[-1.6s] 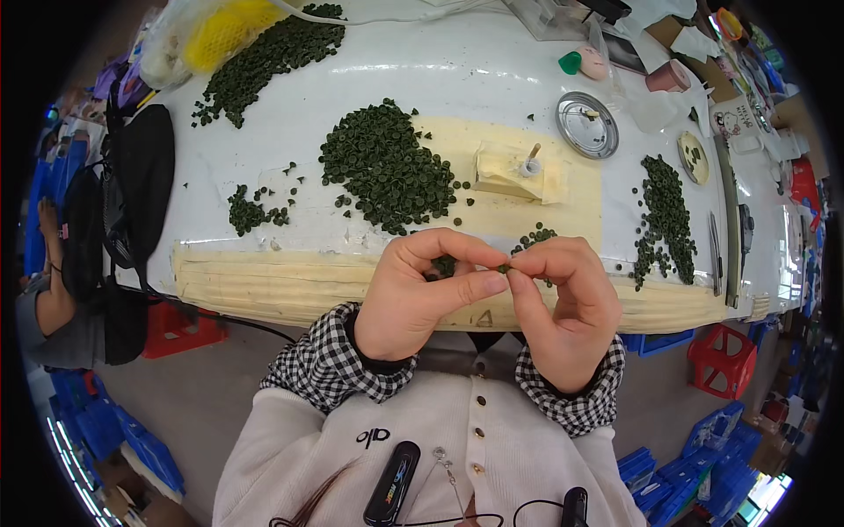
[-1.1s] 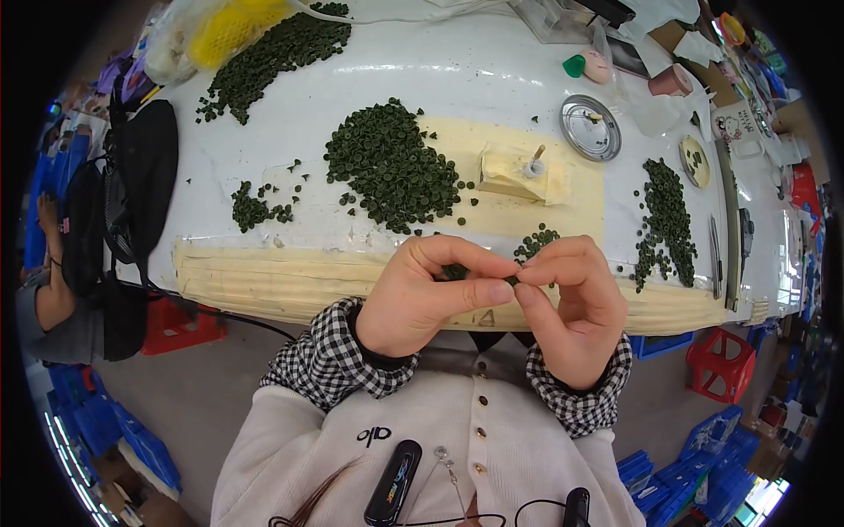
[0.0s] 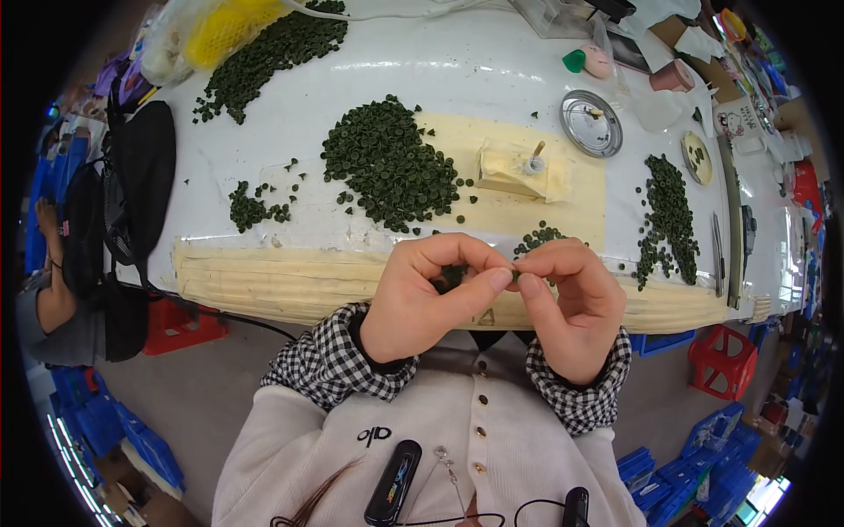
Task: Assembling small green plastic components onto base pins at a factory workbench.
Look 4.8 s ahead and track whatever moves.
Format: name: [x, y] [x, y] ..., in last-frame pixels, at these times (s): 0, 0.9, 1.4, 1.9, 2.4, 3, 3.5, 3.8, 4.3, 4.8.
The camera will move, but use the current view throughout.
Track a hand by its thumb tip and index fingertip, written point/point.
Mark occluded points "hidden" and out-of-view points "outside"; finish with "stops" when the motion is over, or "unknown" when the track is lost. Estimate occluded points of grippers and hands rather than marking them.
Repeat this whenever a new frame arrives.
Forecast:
handful of small green plastic cones: [450, 277] [429, 261] [412, 247] [421, 258] [426, 272] [424, 287] [447, 278] [459, 272] [454, 270] [453, 269]
small green plastic cone: [514, 275] [458, 207] hidden hidden hidden hidden hidden hidden hidden hidden
left hand: [500, 279]/[506, 275] [435, 214]/[457, 219] [402, 201]/[431, 200] [425, 216]/[446, 196] [439, 224]/[477, 206] [453, 233]/[474, 226] [473, 251]/[493, 248] [504, 271]/[514, 267] [503, 274]/[508, 272] [499, 271]/[502, 270]
right hand: [524, 283]/[529, 268] [563, 256]/[568, 241] [530, 268]/[539, 262] [575, 265]/[583, 258] [559, 269]/[569, 265] [556, 267]/[560, 253] [553, 270]/[558, 262] [541, 274]/[551, 264] [533, 288]/[537, 267] [536, 295]/[532, 265]

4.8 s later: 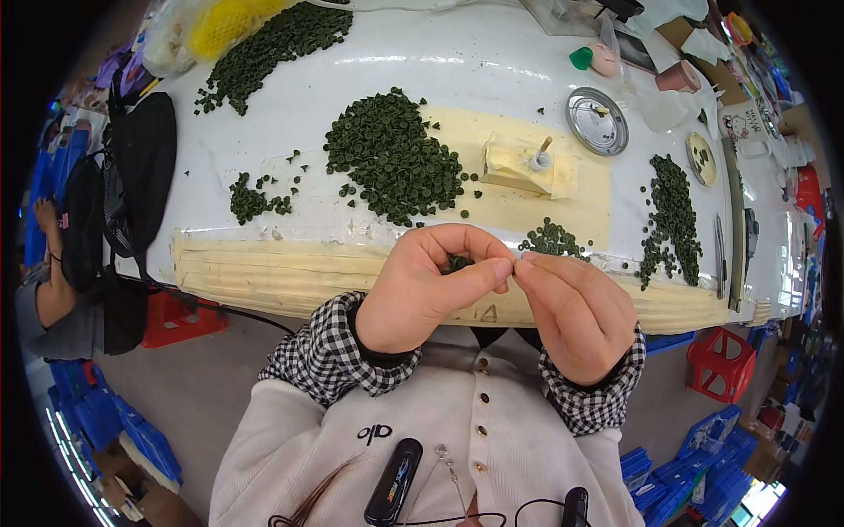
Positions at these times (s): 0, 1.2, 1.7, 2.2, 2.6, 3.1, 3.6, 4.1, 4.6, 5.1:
left hand: [503, 267]/[506, 266] [488, 253]/[502, 246] [495, 273]/[509, 243] [501, 281]/[507, 257] [501, 272]/[506, 256] [490, 264]/[504, 249] [499, 266]/[508, 250] [497, 260]/[511, 259] [501, 277]/[509, 269] [496, 255]/[500, 261]
right hand: [540, 292]/[537, 261] [534, 272]/[549, 266] [533, 275]/[546, 265] [530, 275]/[539, 265] [533, 276]/[542, 254] [526, 271]/[534, 252] [526, 262]/[536, 254] [527, 267]/[533, 257] [530, 268]/[537, 261] [528, 276]/[539, 264]

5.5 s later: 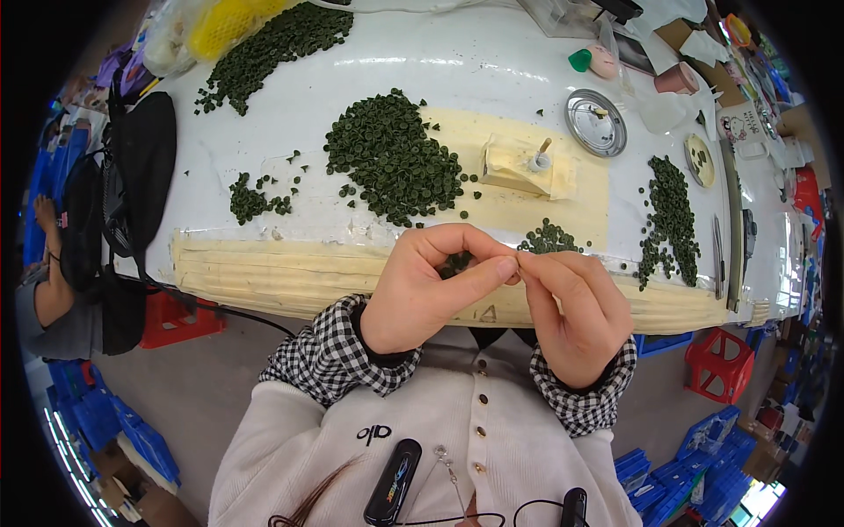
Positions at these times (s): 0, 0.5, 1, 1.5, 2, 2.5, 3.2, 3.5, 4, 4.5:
handful of small green plastic cones: [455, 263] [449, 259] [442, 256] [446, 261] [450, 269] [449, 268] [415, 238] [420, 251] [451, 256] [451, 255]
small green plastic cone: [517, 267] [516, 260] [507, 257] [512, 254] [518, 264] [514, 264] [492, 222] stops
left hand: [502, 267]/[509, 263] [497, 270]/[504, 254] [494, 265]/[496, 250] [496, 262]/[507, 255] [501, 269]/[509, 262] [498, 269]/[504, 262] [410, 195]/[428, 198] [433, 232]/[456, 191] [455, 215]/[498, 219] [478, 242]/[506, 242]
right hand: [535, 274]/[538, 252] [527, 270]/[536, 257] [518, 278]/[524, 252] [527, 277]/[532, 251] [531, 271]/[533, 248] [526, 269]/[523, 251] [536, 260]/[528, 245] [546, 257]/[541, 240] [548, 254]/[541, 237] [540, 268]/[536, 242]

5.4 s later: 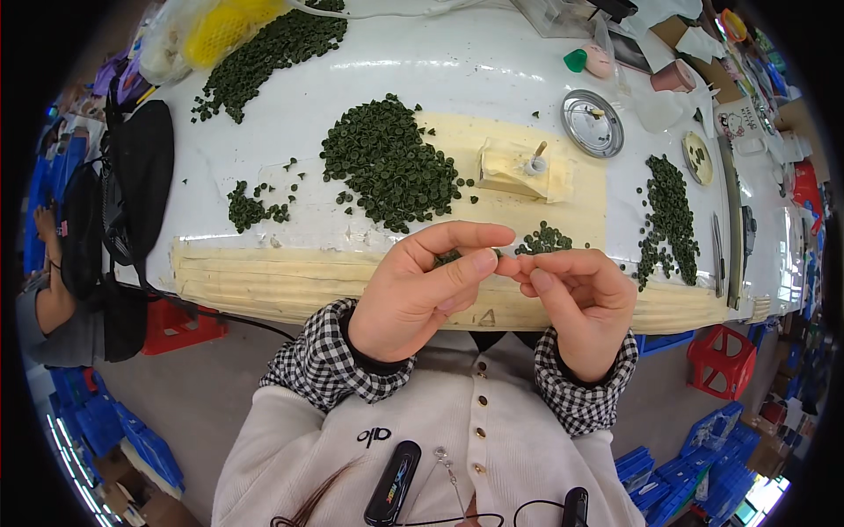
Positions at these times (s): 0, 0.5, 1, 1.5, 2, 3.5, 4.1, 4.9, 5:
handful of small green plastic cones: [447, 258] [451, 266] [455, 277] [452, 270] [447, 276] stops
small green plastic cone: [497, 253] [509, 271] [516, 290] [510, 283] [515, 280] [510, 270] stops
left hand: [479, 253]/[505, 237] [494, 269]/[502, 262] [503, 291]/[507, 281] [491, 277]/[501, 279] [500, 285]/[506, 280] [497, 276]/[503, 269] [500, 285]/[502, 281] [495, 280]/[500, 274] [496, 279]/[500, 270]
right hand: [538, 278]/[537, 260] [517, 289]/[527, 272] [518, 304]/[530, 285] [513, 288]/[527, 276] [527, 280]/[524, 266] [524, 276]/[522, 257] [524, 278]/[525, 266] stops

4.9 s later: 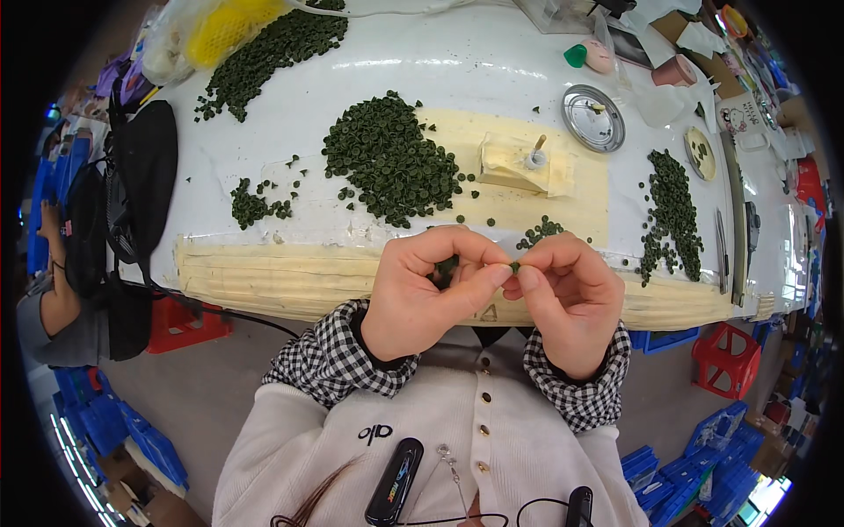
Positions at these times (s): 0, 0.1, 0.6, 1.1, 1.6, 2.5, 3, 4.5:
handful of small green plastic cones: [443, 271] [443, 271] [398, 239] [408, 246] [455, 242] [454, 259] stops
left hand: [496, 275]/[501, 268] [497, 273]/[501, 264] [402, 198]/[422, 197] [395, 194]/[439, 201] [470, 232]/[502, 226] [481, 242]/[507, 251] [502, 268]/[511, 258] [491, 258]/[504, 260]
right hand: [522, 276]/[525, 264] [523, 274]/[525, 262] [569, 248]/[578, 243] [534, 250]/[543, 243] [534, 263]/[550, 260] [526, 264]/[538, 264] [516, 265]/[532, 262] [512, 280]/[517, 265]

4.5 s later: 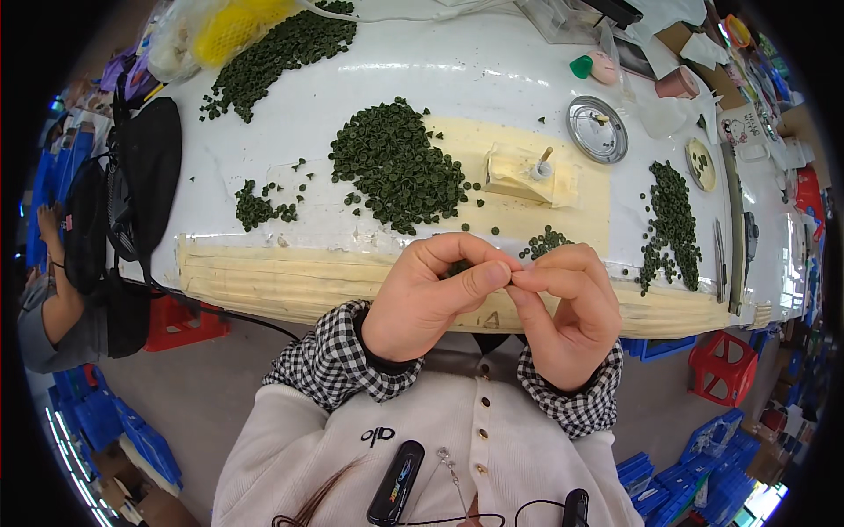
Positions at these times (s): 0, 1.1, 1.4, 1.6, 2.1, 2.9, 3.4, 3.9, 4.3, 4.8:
left hand: [496, 267]/[508, 269] [503, 281]/[511, 274] [504, 283]/[509, 276] [503, 283]/[508, 276] [499, 271]/[504, 273] [500, 278]/[503, 276] stops

